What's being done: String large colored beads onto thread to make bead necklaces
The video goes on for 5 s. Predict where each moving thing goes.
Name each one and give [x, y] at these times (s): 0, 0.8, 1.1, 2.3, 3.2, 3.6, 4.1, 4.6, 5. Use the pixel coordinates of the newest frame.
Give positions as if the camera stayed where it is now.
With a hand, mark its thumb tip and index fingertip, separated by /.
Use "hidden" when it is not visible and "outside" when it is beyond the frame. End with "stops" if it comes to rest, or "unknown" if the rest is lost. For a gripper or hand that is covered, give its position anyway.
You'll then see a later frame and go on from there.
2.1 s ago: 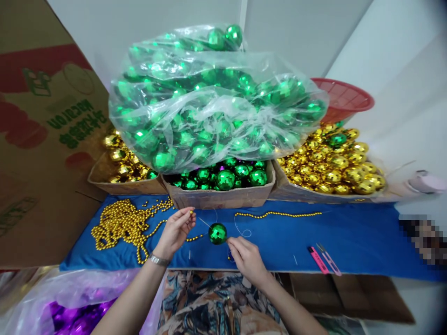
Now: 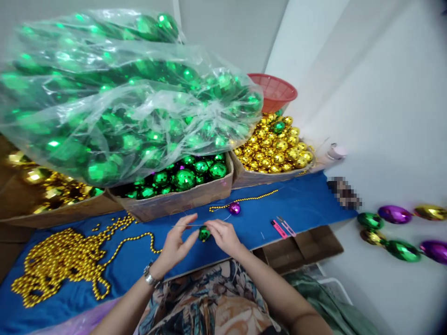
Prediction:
green faceted bead: [204, 234] hidden hidden [205, 222] stops
gold faceted bead: hidden hidden hidden hidden [232, 186] [214, 200] [218, 212] [213, 219] [208, 220]
long threaded needle: [200, 225] [315, 180] [278, 186] [259, 202] [246, 208] [235, 216] [231, 223] [227, 228] [223, 231]
left hand: [198, 233]/[199, 218] [201, 227]/[211, 222] [215, 224]/[221, 213] [246, 163]/[244, 158] [229, 186]/[231, 175] [215, 204]/[214, 187] [224, 222]/[222, 199] [222, 230]/[215, 207] [215, 227]/[210, 207]
right hand: [208, 228]/[202, 227] [311, 193]/[301, 188] [286, 201]/[276, 200] [263, 218]/[255, 218] [260, 229]/[251, 223] [253, 231]/[244, 227] [245, 230]/[236, 226] [239, 234]/[230, 232] [234, 237]/[226, 235]

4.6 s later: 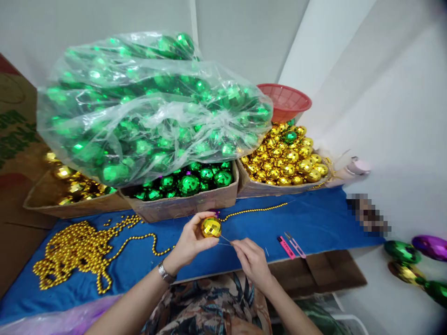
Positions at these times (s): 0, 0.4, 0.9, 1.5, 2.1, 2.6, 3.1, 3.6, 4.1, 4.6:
gold faceted bead: [211, 228] [206, 229] [202, 229] [198, 231] [197, 230] [204, 237] [212, 240] [199, 246] [199, 242] [205, 246]
long threaded needle: [226, 239] [221, 241] [217, 240] [213, 243] [213, 243] [213, 245] [202, 230] [186, 237] [188, 235] [212, 245]
small gold spacer bead: hidden hidden hidden hidden hidden hidden hidden [154, 222] [175, 227] [194, 239]
left hand: [219, 242]/[214, 216] [212, 237]/[209, 216] [206, 237]/[204, 216] [200, 240]/[199, 216] [198, 238]/[198, 216] [204, 246]/[204, 223] [132, 226]/[132, 225] [148, 223]/[150, 220] [172, 226]/[175, 221] [192, 236]/[192, 236]
right hand: [237, 248]/[229, 243] [232, 250]/[224, 247] [229, 249]/[220, 246] [224, 251]/[215, 249] [222, 253]/[215, 251] [220, 252]/[212, 251] [222, 251]/[216, 252] [210, 254]/[204, 256] [212, 251]/[207, 253] [217, 249]/[212, 247]

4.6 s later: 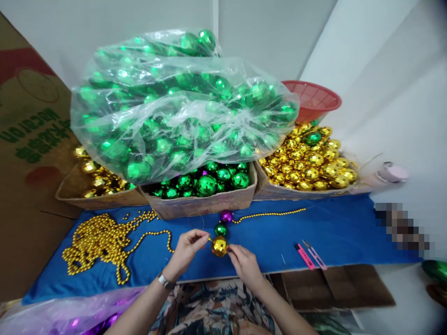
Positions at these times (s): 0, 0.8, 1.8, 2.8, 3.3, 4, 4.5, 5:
gold faceted bead: [219, 247] [228, 248] [204, 233] [208, 237] stops
large purple faceted bead: hidden hidden hidden hidden hidden [119, 319] [168, 252] [175, 245]
long threaded needle: [227, 247] [223, 225] [353, 218] [276, 209] [250, 228] [216, 253] [196, 261] [204, 255]
small gold spacer bead: [210, 239] hidden hidden [218, 243] stops
left hand: [209, 237]/[209, 236] [231, 258]/[231, 235] [207, 247]/[218, 238] [179, 177]/[180, 169] [93, 321]/[90, 323] [135, 313]/[129, 302] [163, 256]/[164, 234] [181, 255]/[169, 230]
right hand: [232, 251]/[227, 249] [232, 246]/[225, 244] [330, 228]/[322, 221] [269, 235]/[263, 229] unknown

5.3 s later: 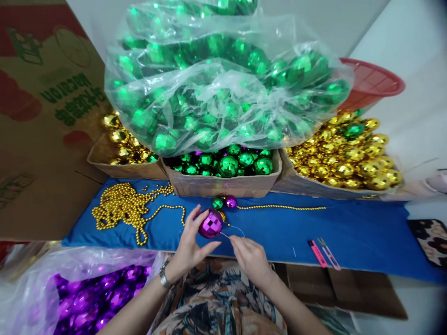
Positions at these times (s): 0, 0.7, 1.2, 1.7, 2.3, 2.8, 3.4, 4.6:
large purple faceted bead: [210, 223] [214, 228] [217, 228] [217, 228] [202, 220] [199, 221] [213, 237] [198, 212]
long threaded needle: [226, 235] [229, 241] [231, 242] [231, 240] [224, 235] [229, 227] [232, 231] [225, 234]
left hand: [213, 238]/[206, 212] [212, 240]/[203, 213] [212, 242]/[201, 222] [213, 242]/[203, 216] [200, 226]/[198, 207] [206, 233]/[200, 207] [218, 247]/[222, 221] [187, 204]/[197, 200]
right hand: [236, 244]/[229, 239] [237, 248]/[230, 245] [239, 249]/[231, 247] [239, 249]/[231, 245] [245, 247]/[235, 242] [254, 240]/[244, 233] [247, 234]/[239, 231] [246, 250]/[237, 248]

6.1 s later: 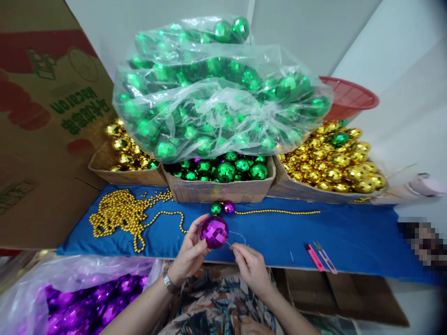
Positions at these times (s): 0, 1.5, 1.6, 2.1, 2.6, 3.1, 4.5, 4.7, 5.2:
large purple faceted bead: [214, 232] [211, 234] [211, 235] [213, 231] [211, 232] [214, 233] [212, 233] [212, 232] [191, 218]
long threaded needle: [228, 245] [226, 246] [226, 247] [226, 243] [225, 246] [228, 245] [225, 248] [224, 247] [229, 234]
left hand: [207, 239]/[206, 216] [208, 240]/[207, 217] [207, 239]/[208, 218] [213, 238]/[208, 216] [208, 232]/[209, 216] [210, 233]/[210, 215] [209, 237]/[210, 213] [210, 237]/[209, 213] [201, 229]/[189, 204]
right hand: [237, 251]/[229, 251] [234, 252]/[226, 255] [233, 253]/[226, 256] [235, 252]/[227, 251] [234, 255]/[225, 252] [236, 255]/[227, 251] [231, 254]/[222, 254] [231, 254]/[222, 254] [247, 249]/[237, 245]

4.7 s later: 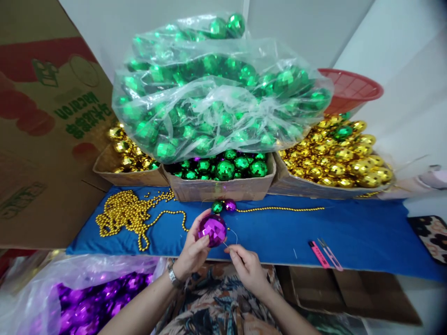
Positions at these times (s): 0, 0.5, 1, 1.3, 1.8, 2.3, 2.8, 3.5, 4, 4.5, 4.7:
large purple faceted bead: [212, 230] [192, 217] [200, 223] [209, 235] [213, 236] [202, 216] [201, 217] [218, 232] stops
long threaded needle: [225, 245] [230, 232] [224, 232] [228, 233] [226, 235] [224, 239] [225, 238] [231, 245] stops
left hand: [210, 235]/[210, 211] [202, 227]/[189, 202] [203, 232]/[208, 215] [217, 245]/[219, 220] [218, 246]/[222, 222] [191, 207]/[199, 205] [190, 209]/[200, 205] [209, 236]/[211, 215] [208, 238]/[210, 216] [207, 236]/[211, 215] [206, 233]/[211, 215]
right hand: [232, 251]/[224, 251] [248, 247]/[238, 242] [247, 242]/[240, 237] [242, 236]/[237, 234] [243, 235]/[238, 232] [243, 256]/[235, 255] [243, 254]/[235, 253] [240, 253]/[231, 252] stops

